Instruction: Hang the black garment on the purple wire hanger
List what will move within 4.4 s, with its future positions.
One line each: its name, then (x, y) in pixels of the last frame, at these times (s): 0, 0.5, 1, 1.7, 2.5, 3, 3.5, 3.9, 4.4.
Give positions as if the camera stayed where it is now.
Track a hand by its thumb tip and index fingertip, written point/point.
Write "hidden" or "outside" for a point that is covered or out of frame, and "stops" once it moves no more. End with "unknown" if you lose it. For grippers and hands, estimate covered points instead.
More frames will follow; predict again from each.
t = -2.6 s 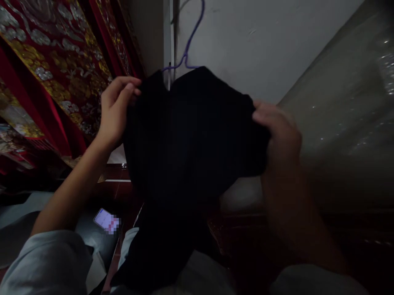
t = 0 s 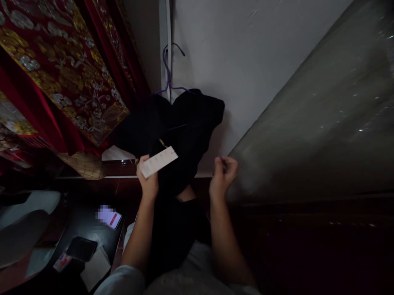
black garment: (171, 168) (170, 169) (174, 161) (171, 159) (170, 164) (165, 168) (166, 169) (174, 169) (164, 196)
left hand: (159, 162)/(153, 161) (161, 163)/(155, 159) (177, 180)/(173, 172) (177, 172)/(177, 173) (177, 105)/(174, 110) (136, 102)/(139, 103) (134, 156)/(139, 156) (156, 150)/(158, 154) (182, 148)/(190, 155)
right hand: (218, 154)/(218, 156) (177, 174)/(183, 189) (181, 165)/(187, 181) (177, 159)/(178, 165) (173, 107)/(179, 117) (167, 131)/(170, 134) (174, 162)/(179, 169) (185, 161)/(190, 164) (174, 165)/(174, 160)

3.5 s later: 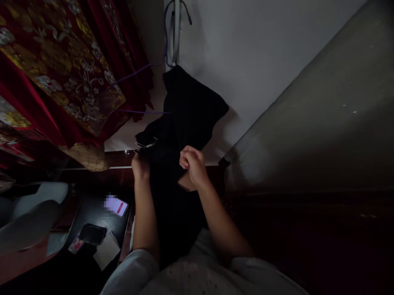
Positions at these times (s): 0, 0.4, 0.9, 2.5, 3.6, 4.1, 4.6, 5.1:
black garment: (171, 160) (180, 160) (171, 189) (173, 171) (182, 153) (177, 156) (180, 154) (187, 145)
purple wire hanger: (166, 62) (166, 62) (166, 62) (166, 62) (166, 62) (166, 62) (166, 62) (154, 63)
left hand: (137, 147)/(142, 146) (161, 140)/(163, 144) (191, 137)/(199, 144) (129, 131)/(134, 129) (137, 93)/(141, 91) (134, 93)/(139, 88) (136, 105)/(129, 107) (154, 91)/(147, 98)
right hand: (181, 153)/(186, 159) (192, 151)/(198, 154) (181, 155)/(180, 150) (209, 103)/(217, 110) unknown

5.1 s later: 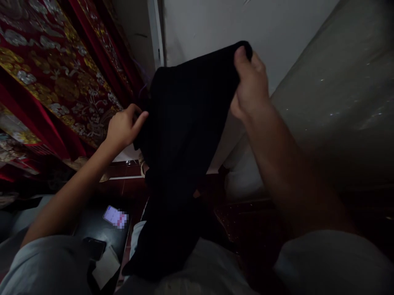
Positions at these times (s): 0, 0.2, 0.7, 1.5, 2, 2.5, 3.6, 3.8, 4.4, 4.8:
black garment: (179, 156) (169, 176) (151, 183) (171, 153) (171, 170) (172, 151) (169, 156) (170, 157) (171, 154) (182, 148)
purple wire hanger: (145, 92) (118, 91) (104, 131) (170, 58) (174, 80) (168, 89) stops
left hand: (147, 112)/(142, 116) (123, 88)/(143, 103) (107, 137)/(112, 140) (163, 143)/(166, 121) (172, 154)/(174, 143) (178, 159)/(164, 144) (174, 164)/(177, 165) (172, 163)/(173, 165) (173, 165)/(174, 165) (182, 154)/(181, 149)
right hand: (237, 52)/(225, 51) (168, 144)/(158, 135) (182, 126)/(175, 105) (220, 81)/(213, 95) (227, 94)/(219, 108) (173, 156)/(179, 152) (173, 164)/(178, 162) (175, 162)/(176, 163) (173, 153)/(174, 159) (170, 84)/(170, 101)

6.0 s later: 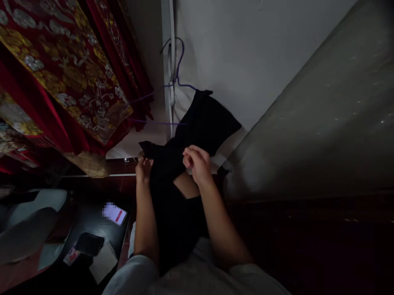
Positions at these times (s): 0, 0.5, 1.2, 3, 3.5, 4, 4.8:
black garment: (172, 168) (180, 200) (178, 200) (171, 179) (171, 177) (171, 179) (186, 158)
right hand: (186, 148)/(188, 155) (185, 164)/(189, 153) (198, 157)/(192, 153) (206, 120)/(216, 126) (203, 121)/(213, 128) (206, 122)/(216, 129) (251, 95)/(260, 97)

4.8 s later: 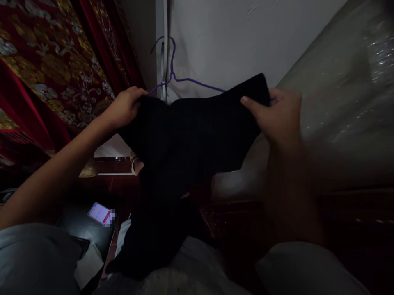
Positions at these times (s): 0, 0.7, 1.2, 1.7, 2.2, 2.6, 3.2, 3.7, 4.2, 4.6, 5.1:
black garment: (175, 160) (176, 162) (190, 144) (150, 191) (160, 165) (161, 159) (166, 153) (169, 155) (166, 154) (166, 155) (164, 142)
purple wire hanger: (172, 78) (172, 78) (198, 29) (125, 138) (142, 88) (154, 73) (166, 44) (164, 82) stops
left hand: (141, 104)/(148, 97) (144, 98)/(145, 94) (144, 67)/(157, 67) (135, 144)/(136, 142) (129, 95)/(127, 86) (149, 129)/(156, 122) (165, 147)/(161, 145) (168, 164)/(162, 151) (164, 170)/(166, 166) (167, 170)/(170, 171) (172, 158)/(176, 154)

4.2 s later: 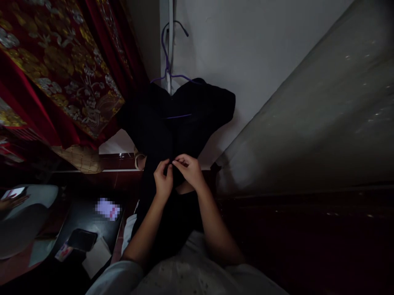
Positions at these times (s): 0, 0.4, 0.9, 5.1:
black garment: (171, 149) (171, 150) (169, 136) (169, 164)
left hand: (169, 165)/(171, 161) (172, 165)/(175, 166) (177, 153)/(181, 149) (135, 106)/(139, 108)
right hand: (173, 162)/(174, 162) (177, 157)/(176, 162) (185, 83)/(186, 98) (220, 105)/(236, 78)

